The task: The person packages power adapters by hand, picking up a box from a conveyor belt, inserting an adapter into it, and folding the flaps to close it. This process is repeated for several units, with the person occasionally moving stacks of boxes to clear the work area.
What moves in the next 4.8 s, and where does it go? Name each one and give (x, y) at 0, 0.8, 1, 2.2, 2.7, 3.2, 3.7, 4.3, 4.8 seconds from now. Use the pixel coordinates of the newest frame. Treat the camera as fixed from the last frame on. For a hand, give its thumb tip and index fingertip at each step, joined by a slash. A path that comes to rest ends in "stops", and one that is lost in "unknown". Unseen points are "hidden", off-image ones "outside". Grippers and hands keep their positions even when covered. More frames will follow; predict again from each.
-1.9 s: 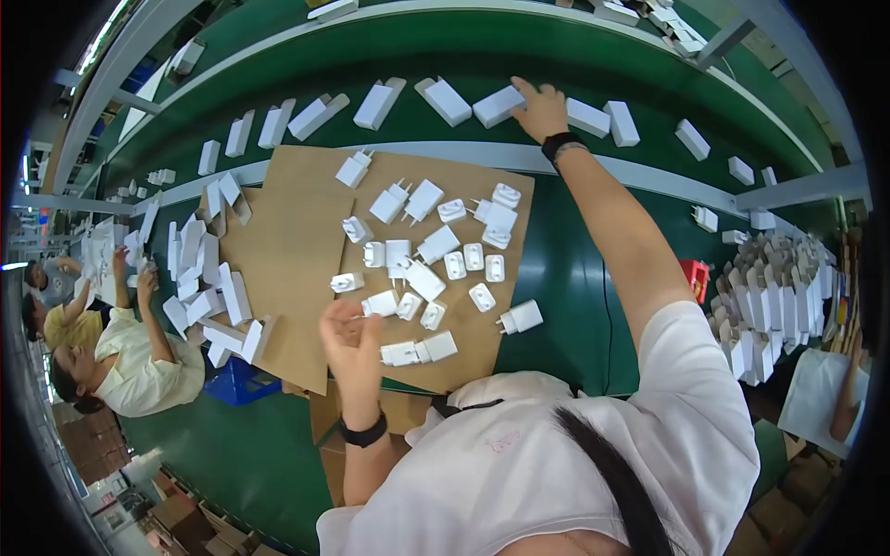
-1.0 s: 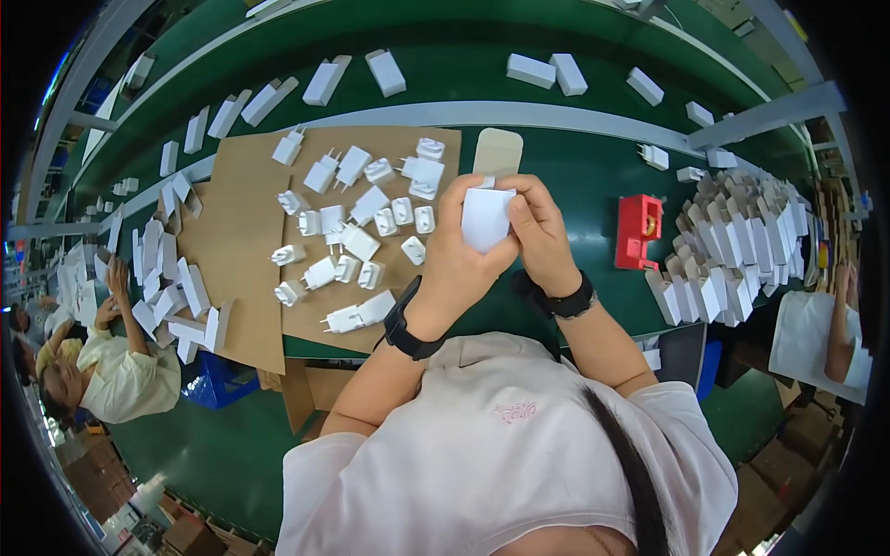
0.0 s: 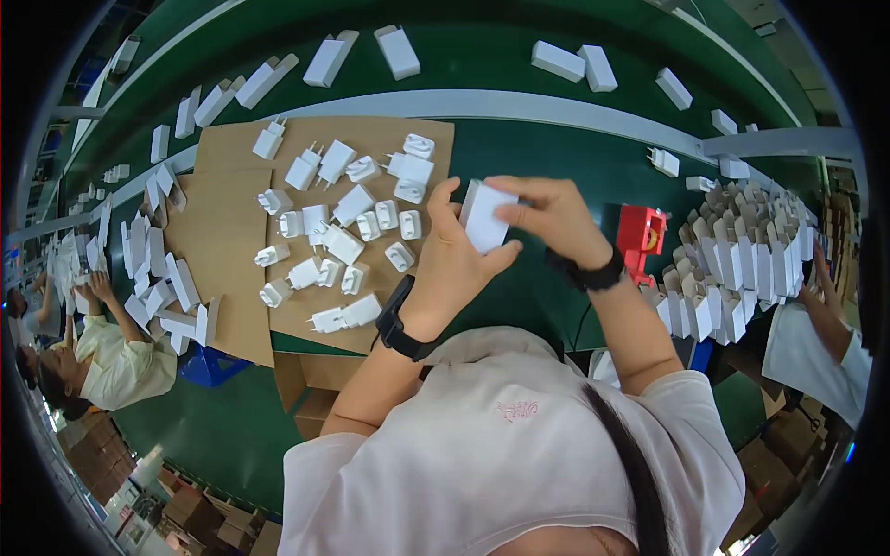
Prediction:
white cardboard box: (487, 215) (558, 77) stops
white cardboard box: (398, 51) (402, 92) (415, 166) (491, 242) (492, 235) (490, 229) (476, 234) (477, 244) (489, 258)
left hand: (511, 248)/(451, 181) (391, 169)/(347, 152) (410, 164)/(366, 136) (508, 264)/(469, 214) (505, 254)/(477, 199) (500, 258)/(477, 206) (496, 259)/(458, 212) (498, 268)/(458, 218) (509, 266)/(482, 225)
right hand: (504, 206)/(493, 185) (408, 125)/(413, 59) (421, 216)/(432, 125) (525, 219)/(506, 203) (532, 211)/(503, 192) (519, 212)/(515, 196) (508, 233)/(504, 221) (511, 238)/(515, 234) (512, 257)/(503, 233)

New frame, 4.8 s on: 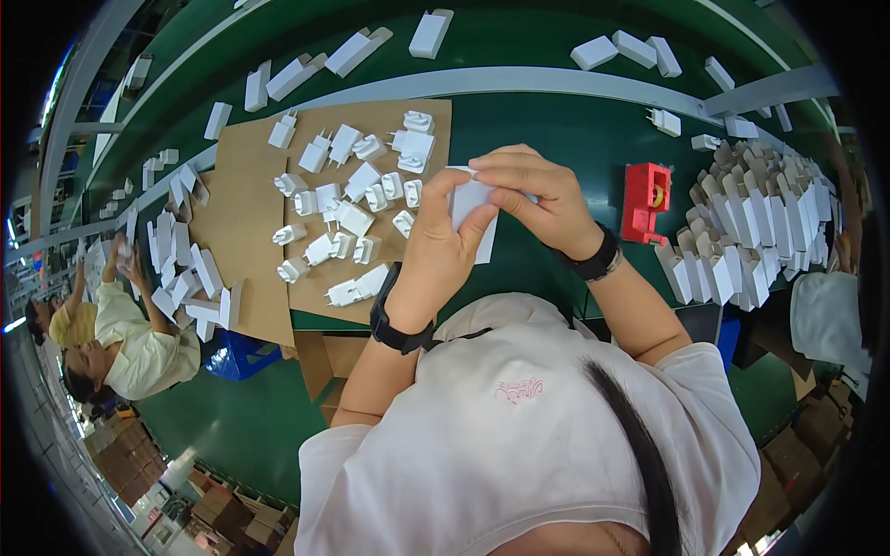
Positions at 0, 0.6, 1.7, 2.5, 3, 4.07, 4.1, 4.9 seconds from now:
white cardboard box: (473, 206) (620, 38) stops
white cardboard box: (430, 33) (430, 33) (367, 220) (455, 203) (477, 231) (491, 244) (491, 245) (485, 174)
white power adapter: hidden hidden (391, 85) (470, 152) (491, 183) hidden hidden hidden
left hand: (493, 212)/(460, 174) (425, 212)/(395, 188) (411, 217)/(330, 199) (487, 224)/(430, 161) (506, 251)/(451, 188) (524, 251)/(466, 202) (521, 251)/(461, 200) (500, 227)/(441, 174)
right hand: (492, 200)/(480, 177) (480, 23)/outside (391, 92)/(391, 61) (475, 196)/(442, 136) (485, 169)/(448, 113) (517, 229)/(504, 202) (519, 229)/(503, 198) (504, 148)/(497, 131)

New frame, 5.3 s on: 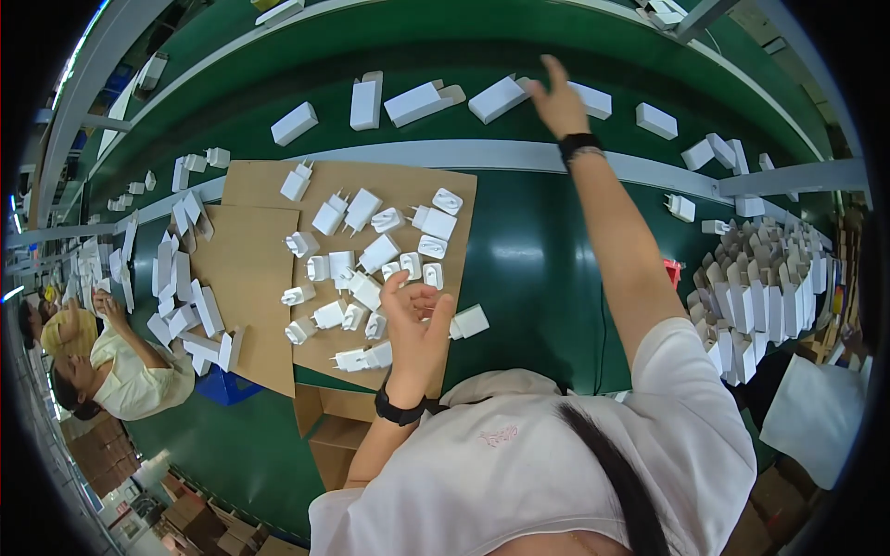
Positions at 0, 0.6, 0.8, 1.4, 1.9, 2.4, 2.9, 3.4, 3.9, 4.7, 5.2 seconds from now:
white cardboard box: (498, 99) (476, 247) (492, 290) (494, 316) (499, 305) (562, 107) (601, 122) stops
white cardboard box: (417, 103) (417, 103) (417, 103) (417, 103) (417, 103) (417, 103) (486, 156) (522, 331) (506, 353) (501, 297) (587, 98)
white cardboard box: (364, 103) (364, 103) (364, 103) (364, 103) (364, 103) (364, 103) (364, 103) (364, 103) (364, 103) (364, 103) (487, 87)
left hand: (447, 300)/(408, 273) (493, 252)/(448, 200) (499, 301)/(468, 243) (514, 334)/(469, 282) (520, 329)/(478, 274) (465, 290)/(426, 257) (467, 244)/(426, 204) (542, 326)/(510, 270) (522, 344)/(489, 300) (522, 314)/(477, 259) (471, 285)/(428, 250)
right hand: (532, 82)/(547, 60) (479, 299)/(511, 218) (495, 323)/(512, 235) (521, 287)/(501, 265) (516, 307)/(503, 279) (568, 91)/(584, 69) (512, 134)/(496, 108) (534, 299)/(527, 287) (533, 321)/(525, 290) (519, 282)/(504, 256) (476, 107)/(495, 69)

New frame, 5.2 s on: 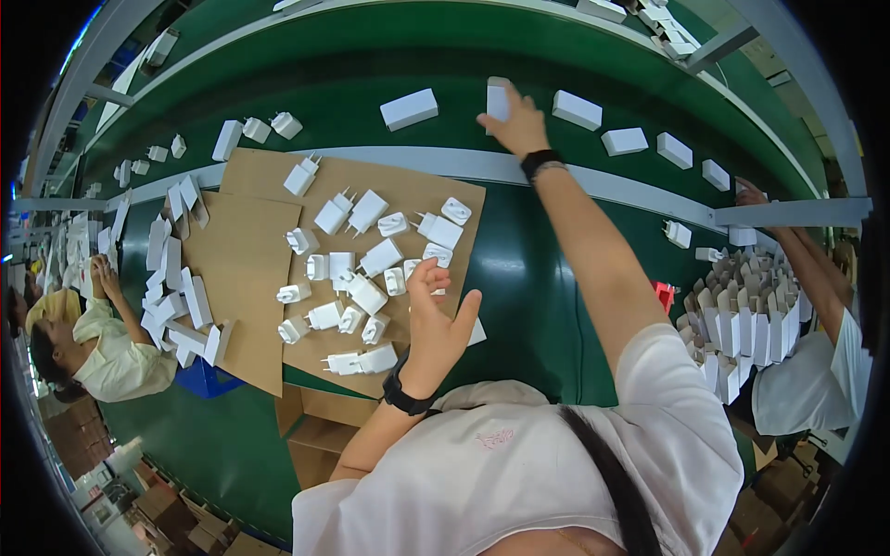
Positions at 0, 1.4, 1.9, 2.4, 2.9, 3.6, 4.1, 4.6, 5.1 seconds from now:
white cardboard box: (498, 100) (378, 329) (468, 352) (503, 393) (529, 357) (545, 388) (547, 389) (539, 353) (588, 114)
white power adapter: hidden (420, 158) (539, 311) (509, 346) hidden hidden hidden hidden hidden
left hand: (473, 297)/(433, 259) (422, 321)/(356, 294) (478, 338)/(441, 299) (523, 362)/(484, 317) (529, 345)/(494, 310) (537, 367)/(513, 331) (536, 368)/(522, 333) (539, 349)/(518, 308) (440, 303)/(397, 275)
right hand: (485, 119)/(507, 83) (422, 161)/(430, 130) (569, 323)/(564, 314) (527, 356)/(510, 341) (521, 342)/(520, 307) (560, 341)/(541, 328) (554, 358)/(547, 332) (542, 351)/(535, 325) (579, 116)/(594, 85)

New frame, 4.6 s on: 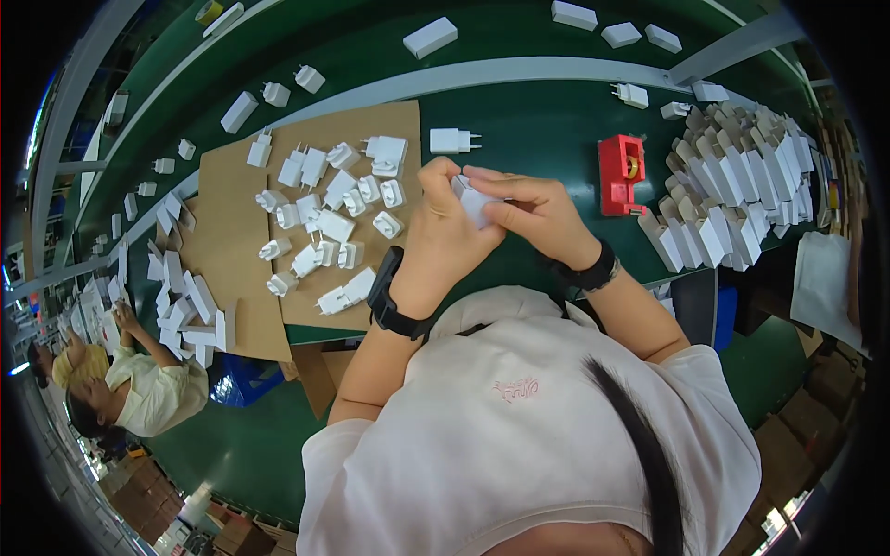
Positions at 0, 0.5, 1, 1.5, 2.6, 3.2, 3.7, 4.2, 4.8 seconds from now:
white cardboard box: (474, 202) (497, 17) (587, 20) stops
white cardboard box: hidden hidden hidden (176, 317) (376, 217) (405, 205) (445, 211) (445, 219) (442, 199)
white power adapter: (309, 79) (309, 79) (328, 71) (355, 46) (298, 197) (339, 225) hidden hidden hidden
left hand: (495, 218)/(450, 174) (391, 206)/(347, 194) (389, 205)/(354, 186) (187, 309)/(178, 312) (385, 246)/(342, 213) (398, 228)/(358, 194) (430, 194)/(402, 173) (438, 213)/(392, 182) (398, 208)/(370, 178)
right hand: (491, 212)/(473, 186) (496, 24)/outside (343, 91)/(322, 67) (419, 45)/(406, 32) (409, 166)/(408, 114) (407, 239)/(371, 158) (425, 186)/(410, 155) (439, 174)/(416, 160) (434, 162)/(421, 152)

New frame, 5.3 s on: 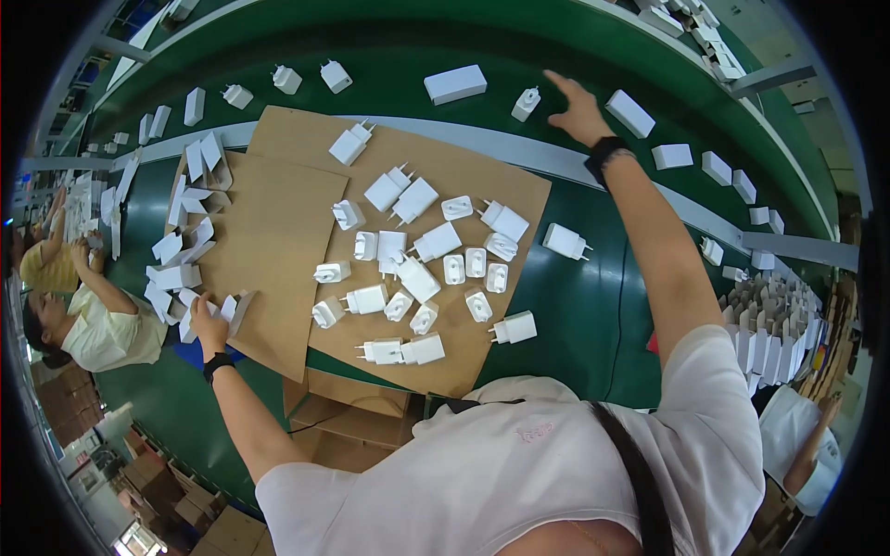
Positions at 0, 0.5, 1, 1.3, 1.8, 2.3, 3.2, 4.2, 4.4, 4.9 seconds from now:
white cardboard box: (229, 310) (234, 309) (497, 315) (571, 370) (584, 377) (580, 399) (594, 403) (593, 404) (587, 387) (638, 140)
white power adapter: (526, 104) (520, 93) (672, 554) outside outside outside hidden hidden hidden hidden
left hand: (214, 314)/(206, 294) (238, 324)/(225, 304) (524, 353)/(469, 293) (587, 404)/(553, 333) (589, 387)/(569, 341) (587, 411)/(566, 372) (608, 402)/(592, 346) (596, 410)/(575, 349) (587, 391)/(567, 329) (222, 321)/(196, 317)
right hand: (550, 115)/(545, 77) (523, 109)/(535, 69) (649, 280)/(633, 213) (734, 385)/(699, 348) (639, 425)/(634, 375) (649, 425)/(682, 395) (632, 390)/(622, 379) (610, 400)/(600, 377) (603, 382)/(597, 356) (648, 124)/(659, 111)

